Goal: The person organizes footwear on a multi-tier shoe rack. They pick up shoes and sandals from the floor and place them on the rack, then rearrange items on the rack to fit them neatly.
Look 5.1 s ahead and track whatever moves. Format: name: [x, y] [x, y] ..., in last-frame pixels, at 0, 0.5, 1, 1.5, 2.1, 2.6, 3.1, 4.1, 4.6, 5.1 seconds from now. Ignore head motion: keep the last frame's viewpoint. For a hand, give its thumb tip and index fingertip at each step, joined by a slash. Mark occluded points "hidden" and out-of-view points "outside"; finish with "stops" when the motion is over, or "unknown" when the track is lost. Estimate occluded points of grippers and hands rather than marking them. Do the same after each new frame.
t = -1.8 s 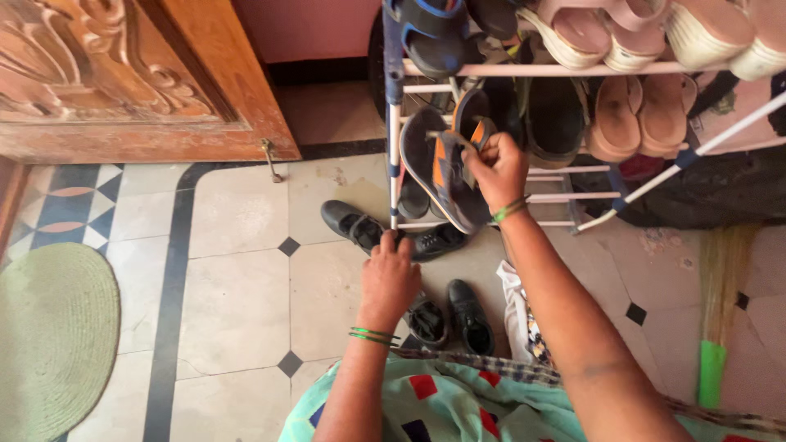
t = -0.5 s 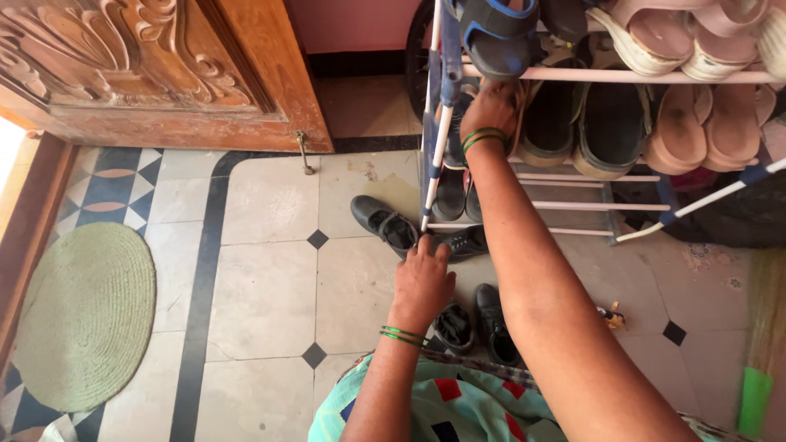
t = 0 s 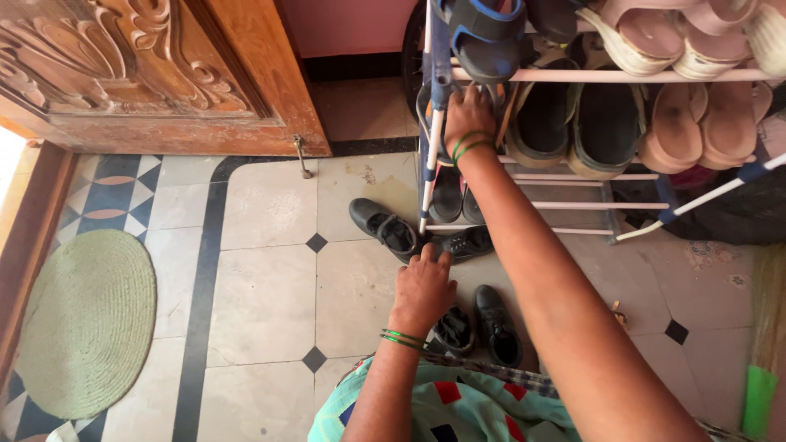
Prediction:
pair of navy and orange flip-flops: [452, 117] [482, 124] stops
black strap shoe: [453, 328] [453, 328] [453, 328] [453, 328] [468, 324] [560, 281] [558, 200] [530, 190] stops
black lace-up shoe: [496, 325] [496, 325] [496, 325] [500, 314] [507, 317] [606, 276] [607, 195] [561, 189] [566, 193] [570, 199]
left hand: [452, 285]/[444, 260] [450, 290]/[448, 266] [454, 295]/[448, 270] [455, 297]/[450, 272] [451, 299]/[447, 274] [449, 301]/[446, 279] [449, 300]/[444, 279] [446, 303]/[441, 283] stops
right hand: [457, 114]/[458, 98] [489, 154]/[493, 131] [489, 409]/[485, 400] [492, 343]/[486, 336] [481, 363]/[492, 347] [563, 316]/[582, 289] [550, 225]/[570, 210] [553, 209]/[562, 179] [531, 249]/[557, 229] [550, 218]/[568, 209]

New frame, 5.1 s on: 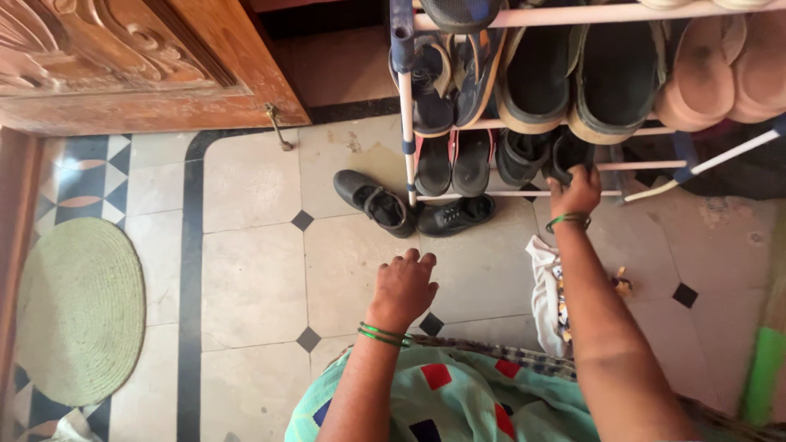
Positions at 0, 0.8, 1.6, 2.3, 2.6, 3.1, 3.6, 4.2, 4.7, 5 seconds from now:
black lace-up shoe: [569, 156] [568, 147] [568, 147] [568, 147] [562, 144] [586, 201] [524, 225] [534, 241] stops
black strap shoe: [375, 203] [375, 203] [384, 211] [415, 261] [415, 261] [415, 261] [415, 261] [428, 276] [621, 263] [634, 177]
left hand: [433, 287]/[428, 266] [407, 264]/[396, 241] [391, 244]/[380, 227] [404, 248]/[392, 233] [409, 249]/[396, 235] [408, 250]/[396, 235] [406, 254]/[396, 239] stops
right hand: [547, 179]/[567, 167] [510, 236]/[513, 223] [405, 256]/[404, 248] [505, 218]/[513, 218] [548, 160]/[581, 126] [550, 238]/[572, 239] [527, 249]/[527, 234] [438, 309]/[448, 291] [613, 269]/[639, 250] [609, 198]/[642, 190]

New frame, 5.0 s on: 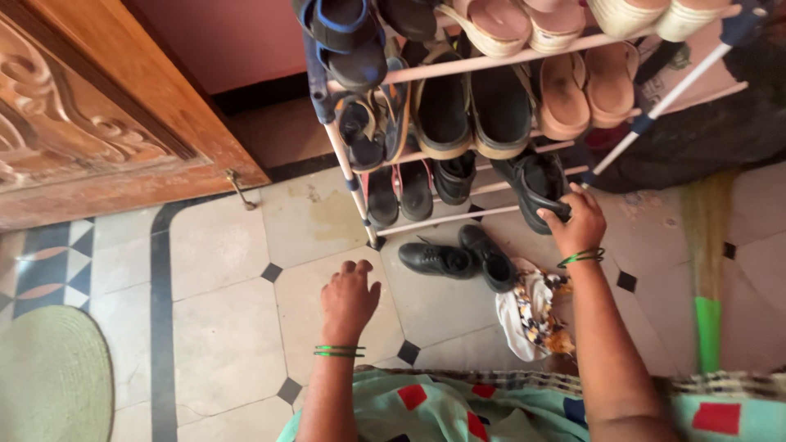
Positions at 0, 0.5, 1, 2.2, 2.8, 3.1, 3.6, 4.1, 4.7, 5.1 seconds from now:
black lace-up shoe: [488, 257] [488, 257] [489, 253] [447, 270] [464, 271] [544, 256] [595, 158] [573, 162] stops
black strap shoe: [537, 187] [496, 172] [499, 180] stops
black lace-up shoe: [437, 260] [437, 260] [437, 260] [416, 281] [434, 289] [520, 273] [556, 164] [536, 162] stops
white and floral cloth: [534, 312] [534, 312] [534, 312] [534, 312] [534, 312] [534, 312] [534, 312] [534, 312] [513, 299] [407, 347]
right hand: [539, 210]/[563, 200] [498, 186]/[509, 160] [490, 292]/[497, 279] [460, 314]/[440, 298] [453, 312]/[461, 295] [542, 286]/[556, 275] [552, 178]/[575, 167] [556, 201]/[572, 182] [502, 324]/[511, 284] [405, 373]/[393, 356]

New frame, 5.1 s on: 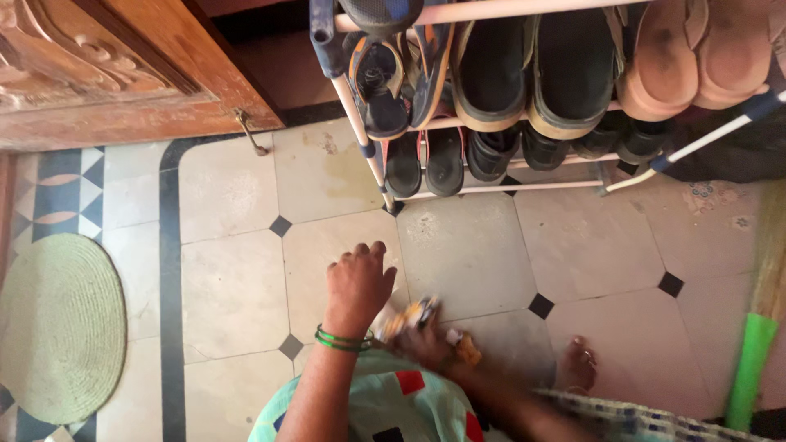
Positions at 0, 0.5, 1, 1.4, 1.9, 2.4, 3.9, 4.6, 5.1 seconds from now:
pair of navy and orange flip-flops: [402, 82] [402, 82] [402, 82] [402, 82] [402, 82] [402, 82] [401, 210] [420, 226] [370, 255]
white and floral cloth: [418, 323] [582, 227] [605, 283] [677, 344] stops
left hand: [391, 270]/[377, 257] [391, 271]/[378, 255] [392, 269]/[380, 251] [395, 262]/[376, 226] [373, 184]/[329, 152] [349, 111]/[348, 112] [427, 240]/[384, 200] [423, 229]/[353, 178] [421, 225]/[360, 181]
right hand: [412, 343]/[402, 326] [562, 241]/[578, 215] [616, 284]/[626, 269] [646, 196]/[662, 163] [761, 76]/outside [711, 85]/[754, 56] [453, 185]/[451, 160] [460, 173]/[468, 141] [468, 192]/[476, 171]

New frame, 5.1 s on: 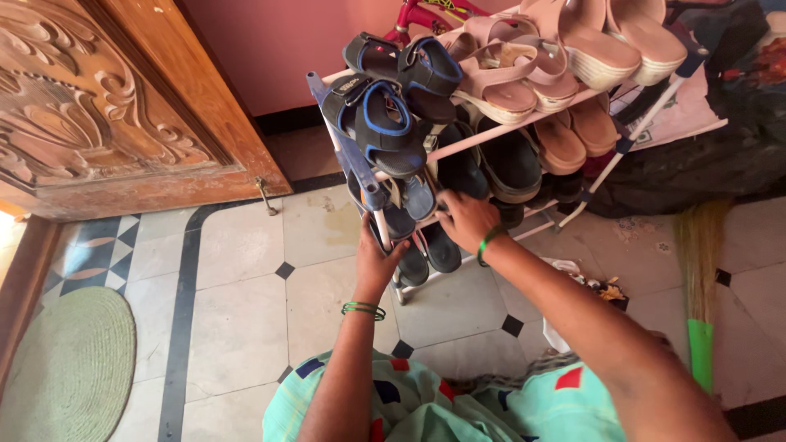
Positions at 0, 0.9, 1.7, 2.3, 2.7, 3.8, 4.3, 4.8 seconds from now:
pair of black and blue sandals: [395, 102] [395, 102] [383, 107] [416, 140] [561, 247] [490, 297] stops
pair of pink strappy sandals: [508, 69] [508, 69] [508, 69] [508, 69] [508, 69] [508, 69] [467, 67] [540, 106]
left hand: [407, 242]/[364, 213] [391, 238]/[372, 218] [384, 244]/[372, 220] [374, 237]/[359, 208] [372, 237]/[351, 211] [376, 236]/[358, 223] [376, 236]/[358, 226] [373, 236]/[360, 230]
right hand: [438, 215]/[442, 202] [503, 255]/[501, 243] [392, 158]/[390, 107] [422, 169]/[444, 130] [569, 263]/[583, 227] [492, 223]/[492, 222] [480, 104]/[492, 69] [590, 91]/[620, 89]

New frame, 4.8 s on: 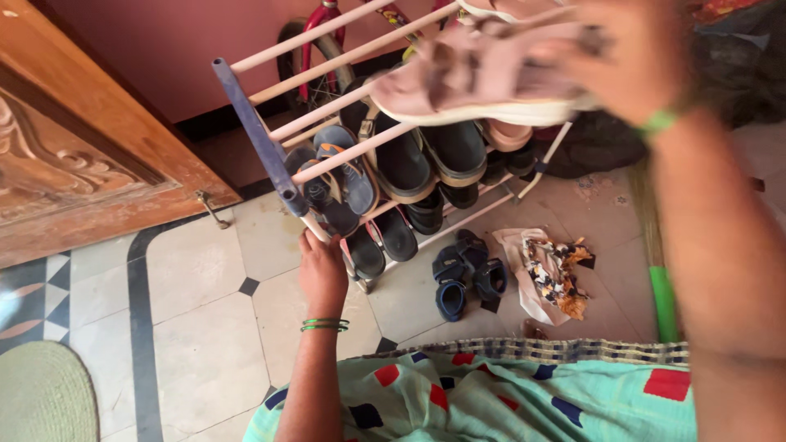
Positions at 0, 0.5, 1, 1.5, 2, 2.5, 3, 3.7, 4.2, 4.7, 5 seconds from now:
pair of pink strappy sandals: [491, 76] [609, 210] [516, 223] [516, 223] [516, 223] [516, 223] [516, 223] [516, 223] hidden hidden hidden
pair of pink wedge slides: [516, 10] [516, 10] [516, 10] outside outside [610, 184] [496, 286] stops
pair of black and beige sandals: [429, 152] [429, 152] [429, 152] [429, 152] [429, 152] [429, 152] [429, 152] [416, 134] [440, 162] [524, 211] [581, 217]
right hand: [542, 53]/[571, 47] [615, 208]/[620, 200] [562, 183]/[562, 180] [507, 2]/outside [549, 10]/outside [585, 200]/[606, 185] [529, 223]/[534, 215] [403, 143]/[408, 114] [444, 171]/[450, 145] [554, 206]/[553, 195] [630, 208]/[621, 200]

